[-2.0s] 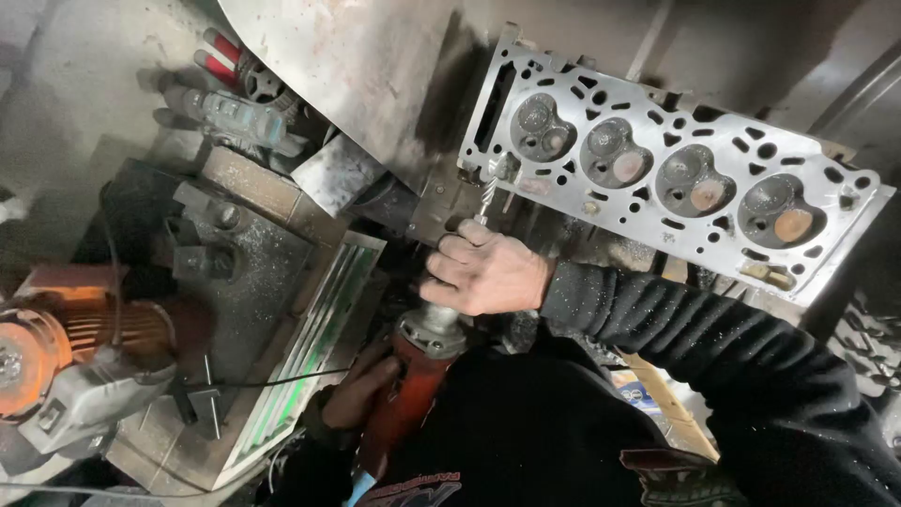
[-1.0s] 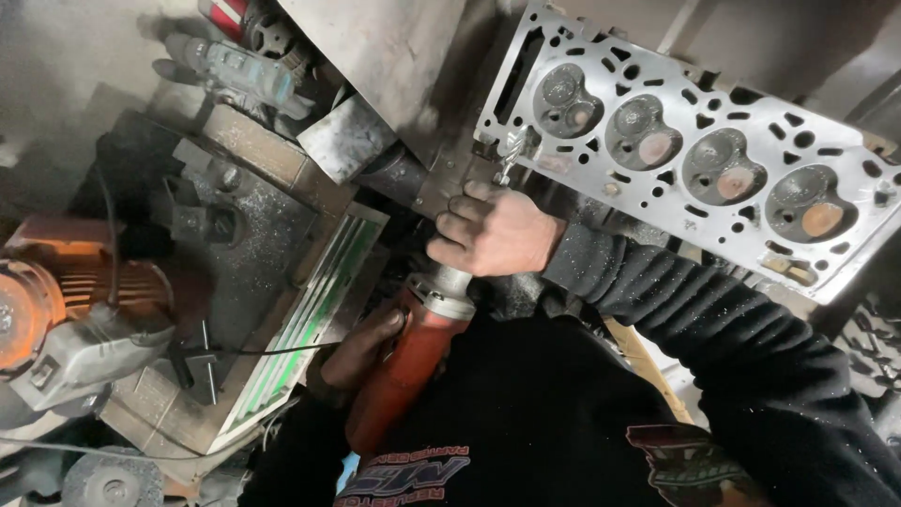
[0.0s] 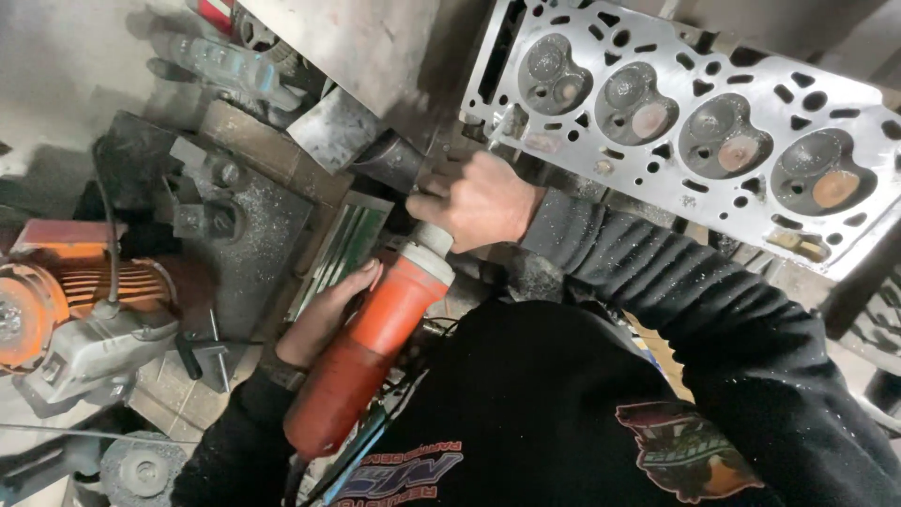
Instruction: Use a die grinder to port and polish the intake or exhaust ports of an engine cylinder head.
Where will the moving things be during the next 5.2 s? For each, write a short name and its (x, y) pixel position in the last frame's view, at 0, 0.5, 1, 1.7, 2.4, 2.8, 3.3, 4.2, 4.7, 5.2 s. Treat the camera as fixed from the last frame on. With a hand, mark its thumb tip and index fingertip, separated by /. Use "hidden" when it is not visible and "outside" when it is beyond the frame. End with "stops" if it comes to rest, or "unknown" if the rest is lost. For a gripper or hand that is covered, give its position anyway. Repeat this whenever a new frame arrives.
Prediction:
orange-red electric die grinder: (394, 310) (349, 282) (335, 251) (345, 243) (355, 242) (358, 260) (351, 257) (371, 284) (382, 294) (392, 296)
left hand: (365, 269)/(379, 263) (359, 236)/(377, 234) (356, 193)/(366, 237) (370, 188)/(379, 228) (363, 205)/(379, 242) (364, 208)/(372, 257) (366, 205)/(380, 246) (375, 221)/(390, 233) (379, 243)/(398, 259) (389, 250)/(414, 252)
right hand: (415, 199)/(412, 204) (415, 172)/(418, 173) (407, 163)/(437, 151) (430, 165)/(456, 162) (439, 164)/(458, 154) (441, 170)/(455, 161) (431, 175)/(447, 160) (424, 191)/(445, 181) (424, 196)/(444, 191) (422, 199)/(442, 192)

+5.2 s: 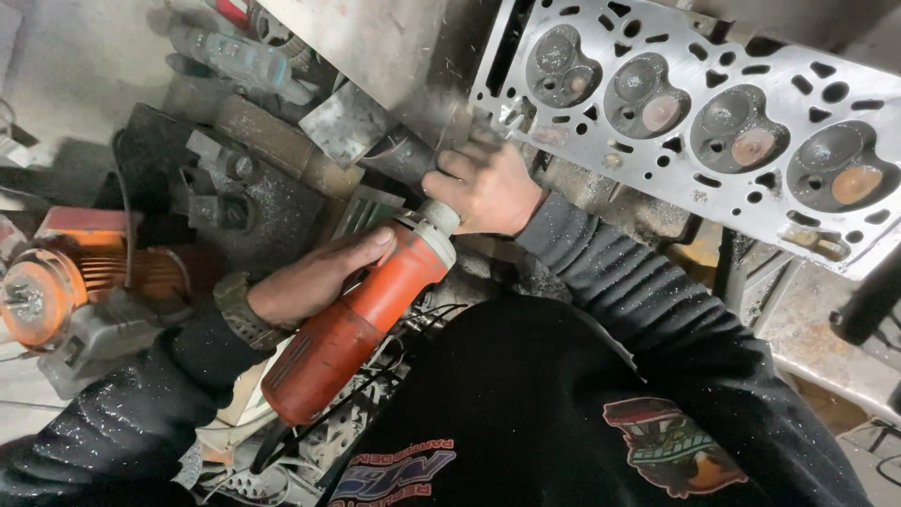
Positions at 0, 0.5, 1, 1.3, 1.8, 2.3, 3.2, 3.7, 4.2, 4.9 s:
orange-red electric die grinder: (386, 293) (393, 294) (398, 294) (400, 295) (417, 317) (453, 323) (456, 325) (445, 326) (422, 320) (395, 296)
left hand: (384, 246)/(412, 247) (384, 244)/(392, 279) (400, 244)/(414, 241) (390, 244)/(397, 274) (413, 261)/(438, 270) (429, 268)/(460, 282) (431, 280)/(460, 288) (432, 270)/(446, 268) (411, 265)/(435, 293) (415, 228)/(408, 279)
right hand: (417, 195)/(440, 187) (425, 198)/(440, 191) (425, 201)/(436, 187) (422, 209)/(440, 189) (425, 226)/(433, 202) (457, 232)/(443, 215) (471, 231)/(454, 217) (459, 238)/(449, 216) (454, 230)/(443, 211) (447, 198)/(452, 190)

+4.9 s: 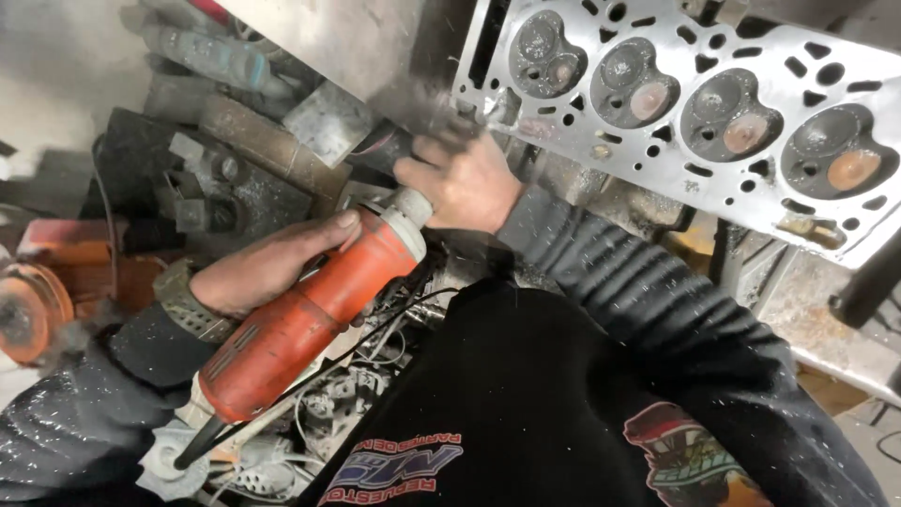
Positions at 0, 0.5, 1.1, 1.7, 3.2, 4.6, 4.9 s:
orange-red electric die grinder: (343, 284) (341, 269) (326, 256) (346, 266) (351, 120) (364, 259) (353, 249)
left hand: (357, 212)/(356, 266) (358, 203)/(356, 246) (347, 191)/(353, 239) (351, 201)/(381, 219) (378, 184)/(385, 195) (360, 197)/(356, 235) (351, 201)/(369, 198)
right hand: (397, 181)/(404, 173) (400, 165)/(414, 159) (393, 155)/(405, 152) (412, 178)/(419, 154) (468, 113)/(490, 78) (441, 170)/(421, 155) (437, 157)/(425, 151)

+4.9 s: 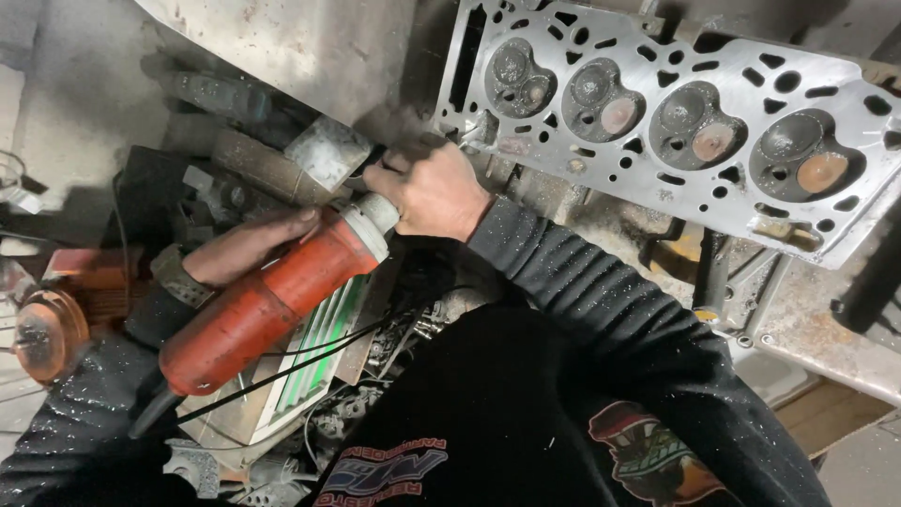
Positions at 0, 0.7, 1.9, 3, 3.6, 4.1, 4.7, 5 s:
orange-red electric die grinder: (307, 275) (341, 311) (420, 362) (384, 325) (351, 265) (401, 347) (480, 366) (492, 363)
left hand: (305, 229)/(328, 225) (334, 247)/(335, 282) (410, 309)/(416, 340) (400, 266)/(413, 290) (396, 217)/(363, 256) (421, 283)/(420, 310) (461, 323)/(484, 327) (453, 326)/(468, 350)
right hand: (379, 184)/(367, 179) (391, 212)/(378, 203) (450, 253)/(445, 251) (440, 232)/(460, 226) (423, 197)/(456, 194) (442, 257)/(468, 241) (448, 277)/(456, 263) (490, 267)/(471, 261)

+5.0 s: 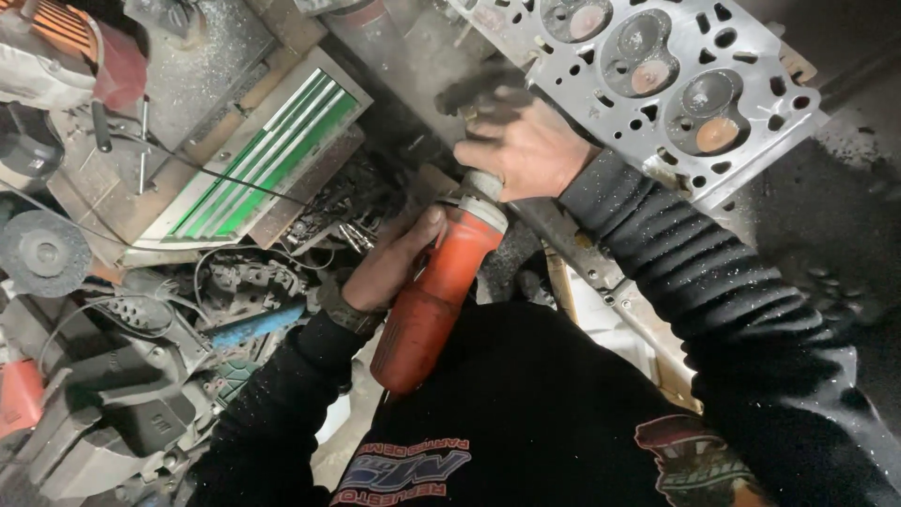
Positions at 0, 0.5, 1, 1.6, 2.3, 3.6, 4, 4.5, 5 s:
orange-red electric die grinder: (450, 268) (429, 254) (373, 180) (358, 38) (359, 2) (362, 154) (383, 197) (402, 216) (414, 225)
left hand: (433, 213)/(436, 244) (434, 207)/(435, 235) (407, 123)/(410, 154) outside/(372, 27) outside (380, 118)/(403, 126) (400, 133)/(391, 185) (401, 151)/(411, 209) (406, 167)/(426, 216)
right hand: (488, 173)/(475, 156) (462, 170)/(466, 151) (458, 136)/(485, 104) (482, 15)/(501, 16) outside/(515, 7) (444, 99)/(474, 77) (440, 98)/(450, 86) (442, 108)/(419, 96) (451, 117)/(427, 110)

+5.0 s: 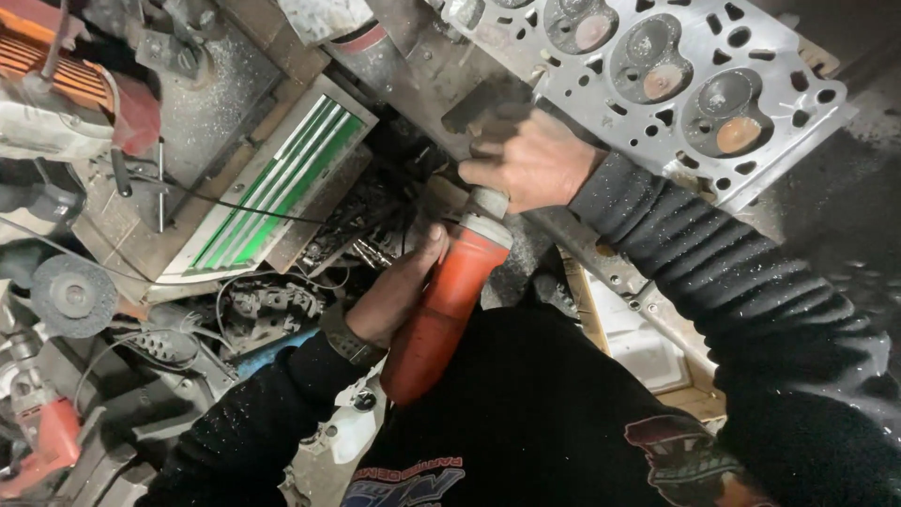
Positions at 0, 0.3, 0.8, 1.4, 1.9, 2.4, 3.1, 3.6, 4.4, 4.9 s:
orange-red electric die grinder: (456, 282) (449, 279) (404, 244) (380, 128) (394, 68) (394, 80) (382, 94) (382, 77) (424, 13) (419, 51)
left hand: (446, 231)/(466, 270) (446, 222)/(461, 247) (405, 181)/(403, 231) (432, 75)/(401, 114) (459, 45)/(432, 65) (467, 46)/(389, 68) (441, 59)/(389, 94) (437, 44)/(362, 63) (502, 2)/(442, 1) (484, 35)/(445, 43)
right hand: (480, 172)/(457, 169) (483, 170)/(447, 161) (459, 163)/(464, 132) (479, 101)/(517, 97) (544, 44)/(550, 60) (531, 48)/(554, 66) (505, 56)/(537, 55) (509, 59)/(546, 57) (553, 22)/(579, 41) (552, 37)/(560, 48)

